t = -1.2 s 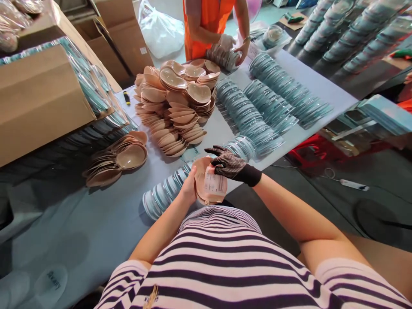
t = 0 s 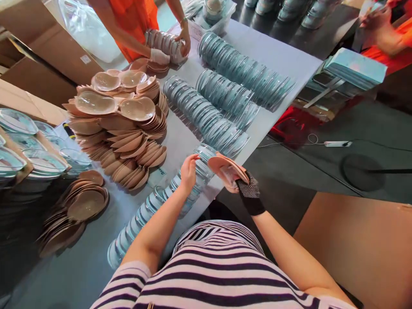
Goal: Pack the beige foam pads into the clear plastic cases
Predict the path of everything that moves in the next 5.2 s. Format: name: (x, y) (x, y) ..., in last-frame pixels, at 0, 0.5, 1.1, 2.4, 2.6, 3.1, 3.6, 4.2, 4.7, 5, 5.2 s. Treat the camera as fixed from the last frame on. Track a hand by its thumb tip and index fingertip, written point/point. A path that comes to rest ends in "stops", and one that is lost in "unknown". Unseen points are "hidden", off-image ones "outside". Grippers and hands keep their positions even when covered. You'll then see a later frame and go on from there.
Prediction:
beige foam pad pair: (228, 171) (225, 171) (217, 161) (220, 160) hidden hidden hidden hidden hidden hidden hidden
left hand: (195, 159)/(201, 157) (213, 164)/(213, 163) (214, 167)/(216, 165) (219, 170)/(220, 163) (218, 168)/(217, 158) (219, 163)/(218, 157) (127, 209)/(131, 205) (81, 205)/(83, 199) (87, 207)/(77, 202) (104, 202)/(115, 194) (102, 206)/(112, 202)
right hand: (235, 175)/(233, 169) (233, 180)/(232, 168) (218, 164)/(221, 158) (222, 164)/(220, 163) (220, 164)/(219, 161) (217, 166)/(220, 165) (159, 179)/(153, 176) (161, 179)/(156, 173) (150, 174)/(155, 172) (111, 194)/(117, 188) (106, 198)/(114, 198)

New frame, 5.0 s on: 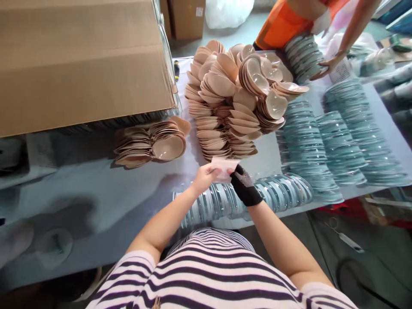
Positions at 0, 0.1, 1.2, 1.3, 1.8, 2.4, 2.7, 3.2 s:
beige foam pad pair: (158, 152) (158, 152) (166, 148) (170, 152) (227, 177) (214, 252) (221, 263) (224, 266)
small white packet: (223, 168) (224, 171) (191, 165) (186, 163) (241, 161) (239, 241) (245, 254) (241, 255)
left hand: (221, 170)/(222, 166) (224, 174)/(223, 174) (172, 144)/(173, 145) (177, 145)/(179, 147) (216, 194)/(214, 189) (243, 239)/(231, 240) (250, 250)/(239, 251) (243, 255)/(238, 260)
right hand: (230, 167)/(225, 162) (230, 169)/(223, 170) (196, 165)/(196, 166) (191, 161)/(190, 161) (244, 155)/(243, 153) (238, 232)/(238, 225) (245, 244)/(243, 234) (239, 247)/(235, 239)

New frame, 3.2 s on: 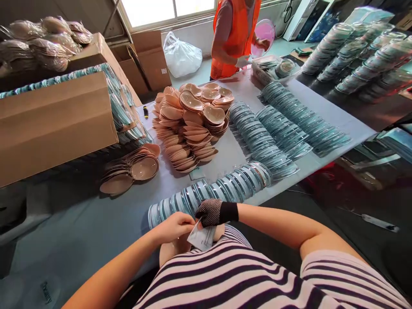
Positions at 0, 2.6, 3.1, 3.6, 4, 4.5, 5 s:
beige foam pad pair: (182, 245) (208, 192) (207, 187) (213, 191) (219, 194) (230, 199) (247, 213)
small white packet: (202, 235) (212, 182) (205, 193) (210, 192) (219, 192) (226, 201) (243, 218)
left hand: (195, 229)/(193, 235) (201, 184)/(210, 182) (197, 180)/(207, 181) (209, 182)/(214, 186) (217, 186)/(217, 181) (220, 185)/(215, 178) (235, 192)/(236, 191)
right hand: (198, 228)/(198, 223) (222, 184)/(217, 182) (208, 198)/(208, 197) (214, 192)/(213, 193) (222, 184)/(223, 182) (231, 199)/(228, 193) (247, 215)/(240, 215)

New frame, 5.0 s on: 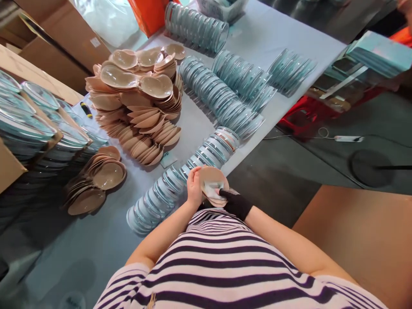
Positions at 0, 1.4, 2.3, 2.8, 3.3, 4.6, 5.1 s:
beige foam pad pair: (213, 186) (220, 147) (219, 150) (225, 151) hidden hidden hidden
left hand: (197, 170)/(199, 168) (221, 156)/(222, 150) (220, 159)/(218, 155) (219, 158)/(218, 155) (219, 156)/(220, 149) (219, 151)/(223, 143) (99, 199)/(86, 198)
right hand: (216, 187)/(212, 187) (227, 154)/(226, 148) (222, 149)/(222, 144) (231, 154)/(229, 153) unknown

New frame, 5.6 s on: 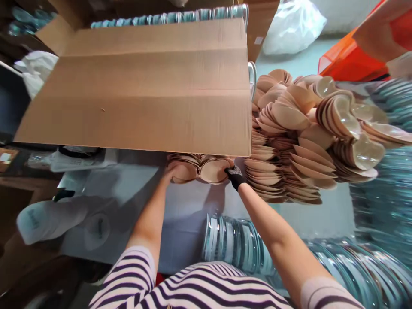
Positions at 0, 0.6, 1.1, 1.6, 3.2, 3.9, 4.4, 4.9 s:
stack of beige foam pads: (200, 167) (216, 188) (211, 177) (209, 185) stops
beige foam pad pair: (200, 173) (216, 196) (211, 189) (255, 284) outside (292, 280) (311, 277) outside
small white packet: hidden hidden hidden hidden hidden hidden (300, 278) outside
left hand: (182, 166)/(178, 160) (199, 194)/(199, 185) (213, 201)/(212, 201) (234, 254)/(229, 259) unknown
right hand: (225, 169)/(225, 164) (251, 199)/(251, 195) unknown

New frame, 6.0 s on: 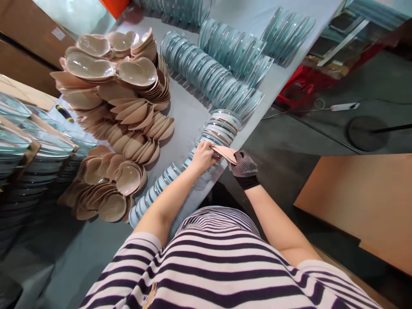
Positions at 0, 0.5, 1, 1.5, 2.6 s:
beige foam pad pair: (225, 154) (219, 148) (218, 148) hidden hidden
left hand: (218, 156)/(216, 153) (217, 156)/(216, 152) (217, 158)/(218, 154) (216, 155)/(215, 155) (199, 151)/(202, 146)
right hand: (231, 158)/(231, 149) (222, 151)/(223, 144) (222, 148)/(223, 146) (220, 149)/(224, 144) (216, 145)/(216, 135)

